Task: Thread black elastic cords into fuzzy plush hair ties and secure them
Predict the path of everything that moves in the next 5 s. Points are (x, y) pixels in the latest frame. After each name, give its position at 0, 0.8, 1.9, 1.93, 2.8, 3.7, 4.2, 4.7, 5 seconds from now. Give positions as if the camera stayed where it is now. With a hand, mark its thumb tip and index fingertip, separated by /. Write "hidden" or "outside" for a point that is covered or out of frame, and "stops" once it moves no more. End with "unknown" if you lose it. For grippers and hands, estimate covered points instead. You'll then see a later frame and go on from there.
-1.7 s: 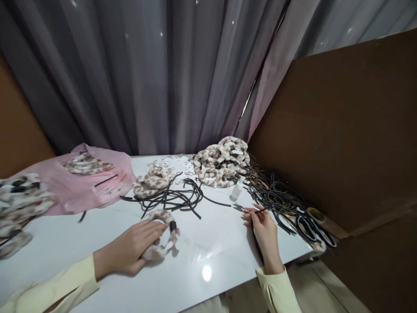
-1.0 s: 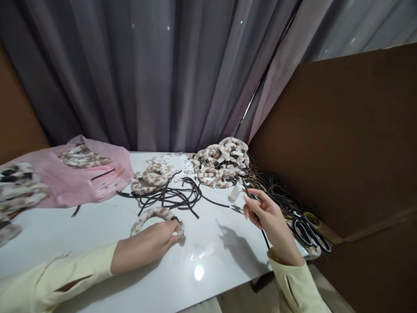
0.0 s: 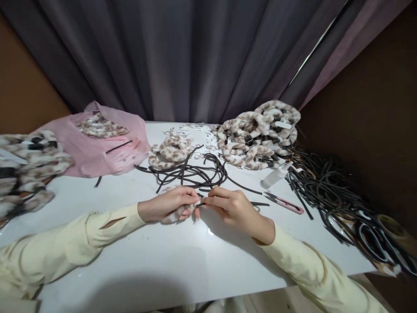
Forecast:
fuzzy white and brown plush hair tie: (179, 209) (183, 205) (186, 197) (186, 197) (184, 197) (196, 197) (187, 201) (188, 199) (195, 194)
black elastic cord: (231, 203) (227, 193) (228, 195) (228, 195) (207, 199) (209, 198) (216, 194) (218, 191) (209, 194)
left hand: (205, 198)/(198, 204) (205, 196)/(196, 203) (206, 205)/(200, 201) (206, 205)/(200, 201) (197, 213)/(199, 209) (201, 193)/(195, 197) (191, 197)/(188, 190) (195, 188)/(191, 187) (200, 191)/(197, 190)
right hand: (209, 204)/(202, 205) (215, 198)/(204, 201) (212, 199)/(203, 201) (213, 199)/(203, 201) (214, 196)/(205, 198) (220, 208)/(199, 208) (215, 212)/(197, 194) (197, 209)/(189, 193) (194, 204)/(194, 207)

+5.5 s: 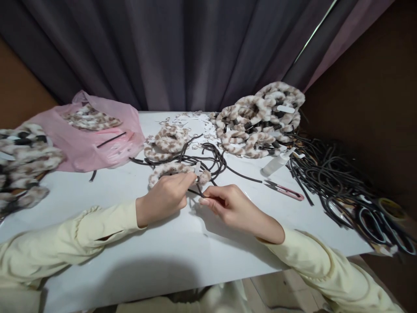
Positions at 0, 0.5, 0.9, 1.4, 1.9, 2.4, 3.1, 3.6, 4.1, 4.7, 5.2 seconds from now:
fuzzy white and brown plush hair tie: (180, 176) (182, 183) (186, 186) (194, 192) (204, 192) (204, 193) (198, 192) (194, 184) (198, 180) (199, 181) (205, 199)
black elastic cord: (201, 195) (218, 219) (220, 215) (202, 193) (204, 190) (205, 191) (203, 176) (194, 176) (198, 192) (199, 190) (206, 185)
left hand: (179, 187)/(193, 187) (189, 200)/(207, 198) (198, 209)/(208, 210) (201, 214)/(202, 217) (198, 208)/(211, 207) (198, 194)/(203, 201) (202, 178)/(197, 185) (195, 164)/(189, 176) (196, 186)/(202, 186) (192, 182)/(203, 180) (198, 189)/(204, 199)
right hand: (202, 200)/(206, 208) (212, 189)/(198, 181) (209, 190)/(198, 186) (210, 222)/(204, 204) (208, 201)/(208, 205) (214, 195)/(205, 196) (211, 183)/(208, 177) (194, 189)/(187, 178) (198, 194)/(208, 211) (205, 199)/(202, 207) (214, 180)/(210, 193)

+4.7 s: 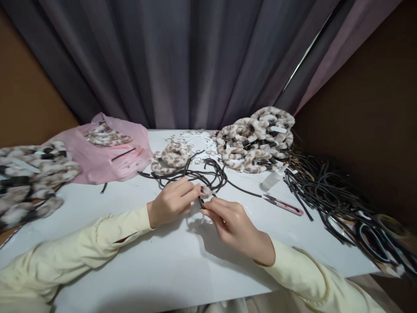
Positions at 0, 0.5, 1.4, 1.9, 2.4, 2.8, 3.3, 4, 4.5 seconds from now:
fuzzy white and brown plush hair tie: (202, 194) (207, 211) (208, 212) (205, 209) (198, 208) (194, 211) (196, 205) (203, 195) (204, 195)
black elastic cord: (202, 202) (208, 198) (208, 199) (206, 197) (206, 193) (200, 191) (202, 194) (201, 200) (202, 201)
left hand: (196, 194)/(205, 193) (201, 201)/(206, 210) (199, 206)/(202, 219) (203, 201)/(197, 210) (209, 191)/(196, 198) (200, 188)/(191, 191) (198, 190)/(195, 187) (193, 193)/(196, 201) (192, 194)/(198, 200)
right hand: (208, 211)/(204, 218) (215, 193)/(212, 205) (218, 207)/(206, 207) (217, 202)/(208, 199) (216, 201)/(205, 195) (214, 203)/(203, 199) (201, 203)/(200, 206) (200, 206)/(202, 221) (203, 212)/(211, 224)

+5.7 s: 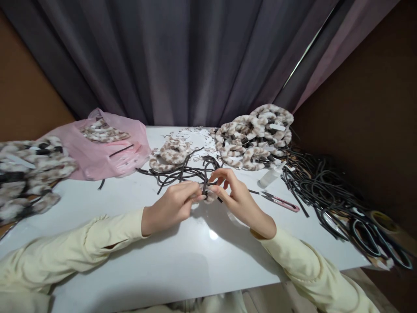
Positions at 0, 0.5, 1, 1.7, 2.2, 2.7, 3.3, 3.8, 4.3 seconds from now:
fuzzy white and brown plush hair tie: (205, 197) (206, 202) (207, 202) (203, 200) (195, 199) (195, 201) (201, 192) (201, 193) (205, 210)
black elastic cord: (205, 187) (220, 197) (220, 199) (205, 191) (200, 183) (202, 189) (201, 200) (200, 196) (204, 202)
left hand: (198, 193)/(199, 202) (202, 213)/(198, 223) (201, 214)/(198, 223) (200, 194)/(193, 200) (200, 178)/(192, 185) (201, 188)/(194, 190) (192, 188)/(194, 192) (192, 186)/(195, 195) (202, 196)/(201, 204)
right hand: (211, 186)/(211, 179) (208, 206)/(205, 210) (204, 210)/(208, 212) (211, 196)/(205, 192) (213, 202)/(205, 193) (200, 197)/(198, 210) (197, 203)/(203, 220) (200, 204)/(206, 215) (212, 189)/(212, 200)

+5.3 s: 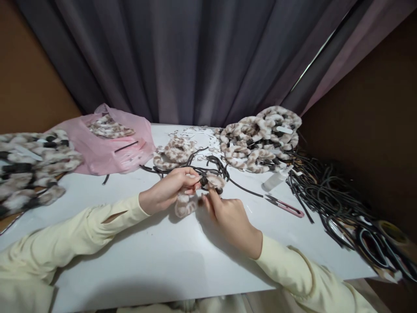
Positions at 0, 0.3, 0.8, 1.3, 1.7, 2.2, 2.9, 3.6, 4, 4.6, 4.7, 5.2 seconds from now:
fuzzy white and brown plush hair tie: (197, 195) (199, 193) (206, 187) (204, 192) (206, 213) (208, 210) (209, 193) (206, 183) (209, 184) (204, 194) (204, 194) (202, 201)
black elastic cord: (204, 183) (207, 185) (208, 185) (206, 189) (211, 199) (212, 197) (215, 190) (215, 197) (214, 207) (212, 221) stops
left hand: (203, 181)/(198, 181) (207, 176)/(203, 180) (207, 179)/(204, 183) (207, 183)/(204, 191) (210, 191)/(207, 200) (209, 189)/(205, 196) (211, 192)/(209, 193) (204, 204)/(198, 215) (209, 215)/(186, 230) (202, 235)/(180, 239) (203, 236)/(180, 238) (205, 229)/(182, 237)
right hand: (204, 199)/(205, 195) (200, 192)/(197, 205) (201, 191)/(200, 207) (201, 204)/(206, 214) (213, 184)/(220, 199) (214, 186)/(211, 188) (215, 195)/(217, 198) (224, 194)/(217, 190) (225, 205)/(216, 203) (216, 216)/(211, 220) (216, 215)/(211, 221) (213, 216)/(206, 216)

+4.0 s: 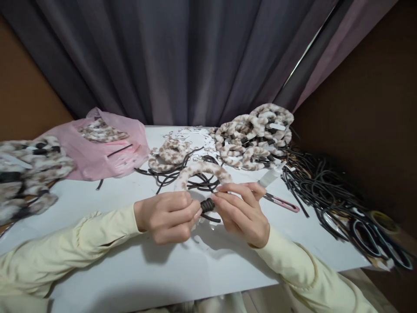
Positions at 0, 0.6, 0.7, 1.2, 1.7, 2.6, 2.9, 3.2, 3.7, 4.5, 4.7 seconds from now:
fuzzy white and brown plush hair tie: (202, 183) (197, 194) (197, 194) (196, 201) (194, 205) (198, 200) stops
black elastic cord: (207, 207) (205, 220) (205, 220) (204, 222) (202, 226) (206, 219) (206, 218) (206, 219) (206, 217) (204, 214) (204, 213)
left hand: (202, 215)/(179, 231) (196, 236)/(174, 240) (197, 236)/(174, 240) (198, 229)/(176, 239) (201, 248)/(185, 236) (200, 227)/(176, 237) (200, 228)/(178, 235) (200, 225)/(178, 236) (199, 223)/(175, 236) (200, 215)/(177, 228) (199, 216)/(179, 228)
right hand: (218, 204)/(209, 203) (208, 215)/(204, 220) (209, 214)/(204, 221) (206, 215)/(200, 216) (208, 217)/(202, 225) (210, 220)/(210, 212) (210, 219)/(214, 214) (210, 215)/(212, 221) (213, 215)/(211, 218) (216, 212)/(204, 212) (216, 211)/(202, 212)

